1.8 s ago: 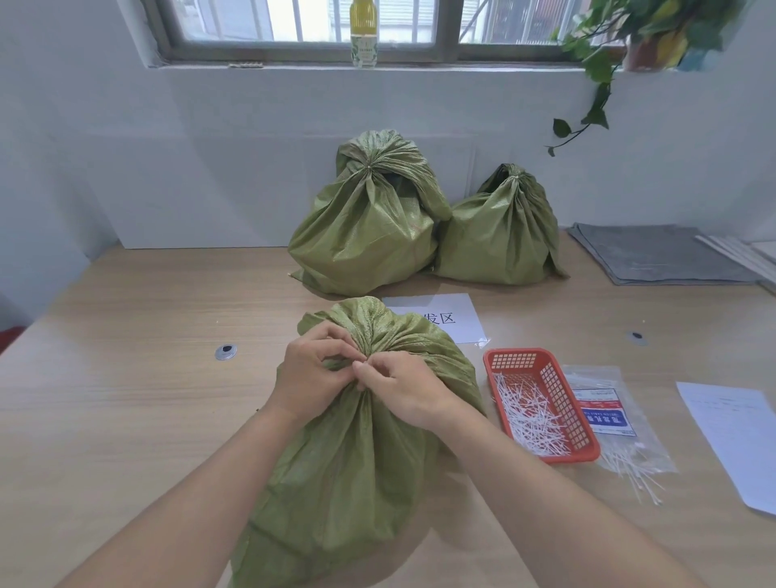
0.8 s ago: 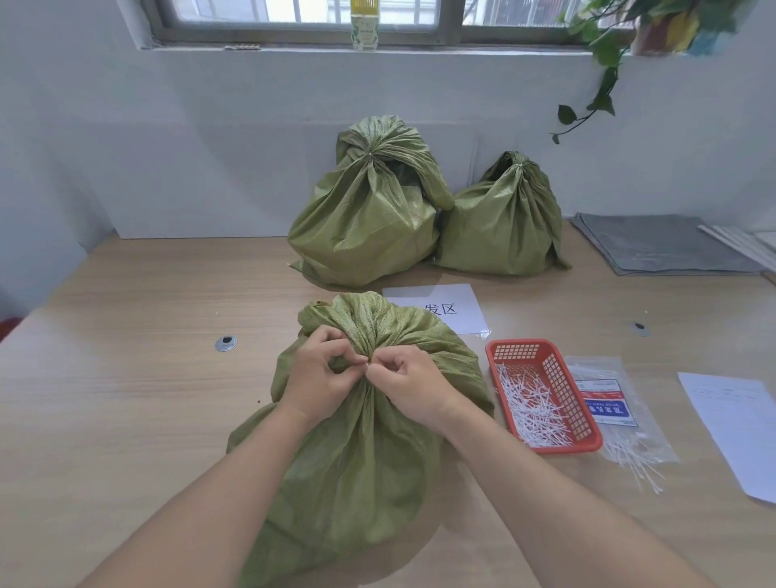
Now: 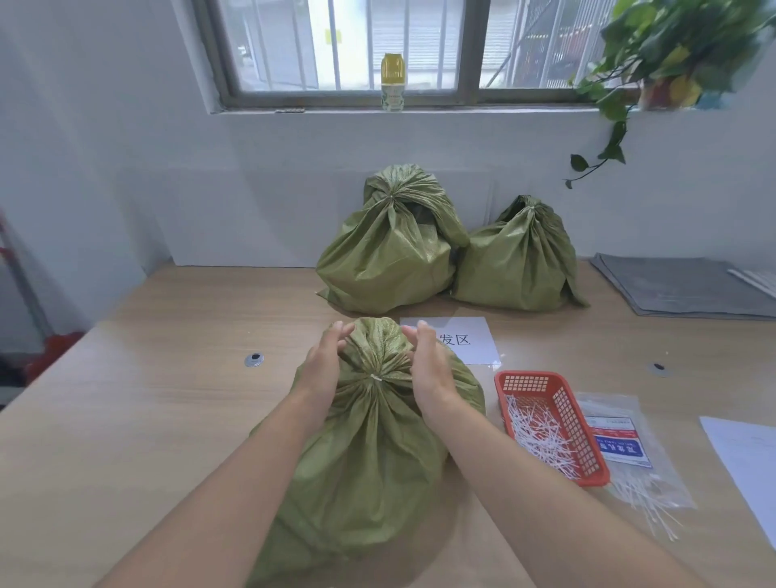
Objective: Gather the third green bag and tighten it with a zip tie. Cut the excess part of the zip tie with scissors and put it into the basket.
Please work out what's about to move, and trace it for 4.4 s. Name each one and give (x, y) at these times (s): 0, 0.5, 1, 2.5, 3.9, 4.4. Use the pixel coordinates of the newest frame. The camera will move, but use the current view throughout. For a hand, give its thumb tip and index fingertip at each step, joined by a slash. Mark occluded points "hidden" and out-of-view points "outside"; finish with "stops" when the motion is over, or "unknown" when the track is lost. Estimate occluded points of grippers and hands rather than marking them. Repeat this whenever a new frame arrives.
red-handled scissors: hidden hidden hidden (582, 565) (607, 389) (541, 332)
left hand: (342, 322)/(363, 325) (361, 327)/(372, 309) (455, 430)/(469, 422) (553, 525)/(545, 527) (601, 376)/(588, 365) (486, 318)/(474, 307)
right hand: (418, 324)/(396, 328) (440, 332)/(412, 333) (533, 461)/(501, 459) outside/(592, 574) (594, 389)/(583, 403) (531, 334)/(527, 349)

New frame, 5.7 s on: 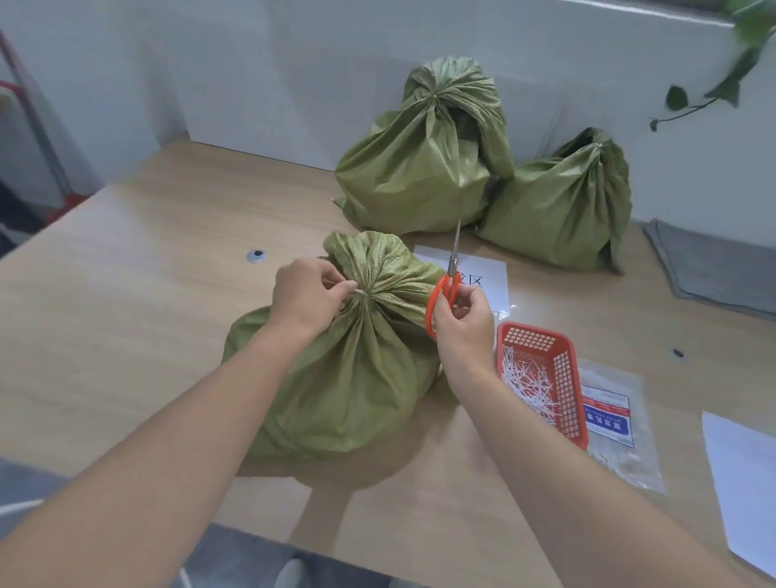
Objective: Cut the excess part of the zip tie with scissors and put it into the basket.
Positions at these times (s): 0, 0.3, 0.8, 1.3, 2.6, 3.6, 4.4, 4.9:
red-handled scissors: (447, 284) (420, 303) (395, 301) (397, 297) (511, 336) (604, 457) (565, 522) (555, 510)
white zip tie: (359, 292) (345, 279) (341, 278) (340, 272) (445, 295) hidden hidden hidden
left hand: (354, 285)/(347, 291) (346, 272)/(335, 279) (338, 269)/(333, 276) (345, 263)/(339, 270) (440, 295)/(447, 300) (556, 389)/(553, 393) (544, 395)/(551, 401) (529, 407)/(538, 414)
right hand: (438, 284)/(440, 293) (418, 318)/(422, 310) (399, 318)/(409, 298) (404, 309)/(411, 290) (490, 345)/(493, 337) (580, 465)/(595, 457) (561, 521)/(569, 533) (557, 520)/(561, 520)

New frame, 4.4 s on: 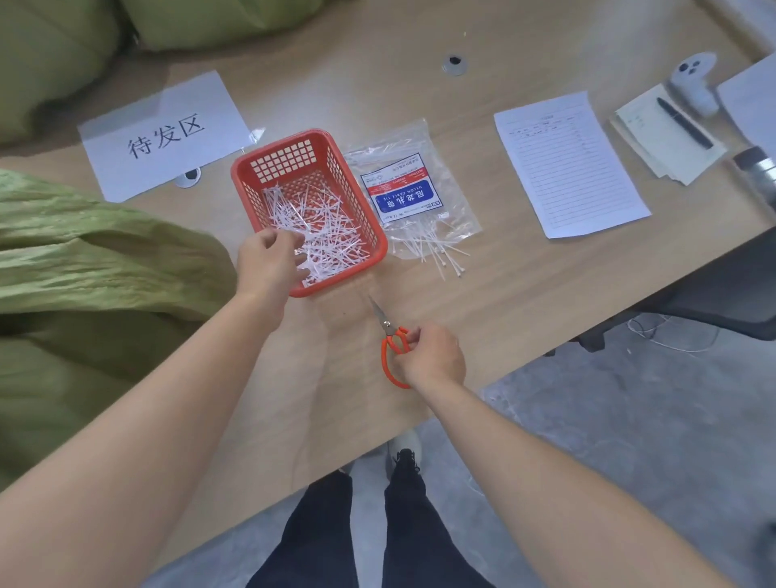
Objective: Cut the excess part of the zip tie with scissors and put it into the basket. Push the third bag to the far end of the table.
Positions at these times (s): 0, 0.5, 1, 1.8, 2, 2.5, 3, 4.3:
green woven bag: (85, 303) (85, 303) (85, 303) (85, 303) (85, 303) (85, 303) (85, 303) outside
red-handled scissors: (393, 339) (385, 333) (376, 345) (376, 345) (376, 345) (376, 345) (376, 345) hidden
left hand: (289, 236)/(302, 237) (283, 263)/(297, 263) (276, 243)/(294, 239) outside outside unknown
right hand: (391, 340)/(404, 344) (393, 338)/(397, 334) (379, 247)/(370, 248) outside/(47, 214) outside outside outside outside

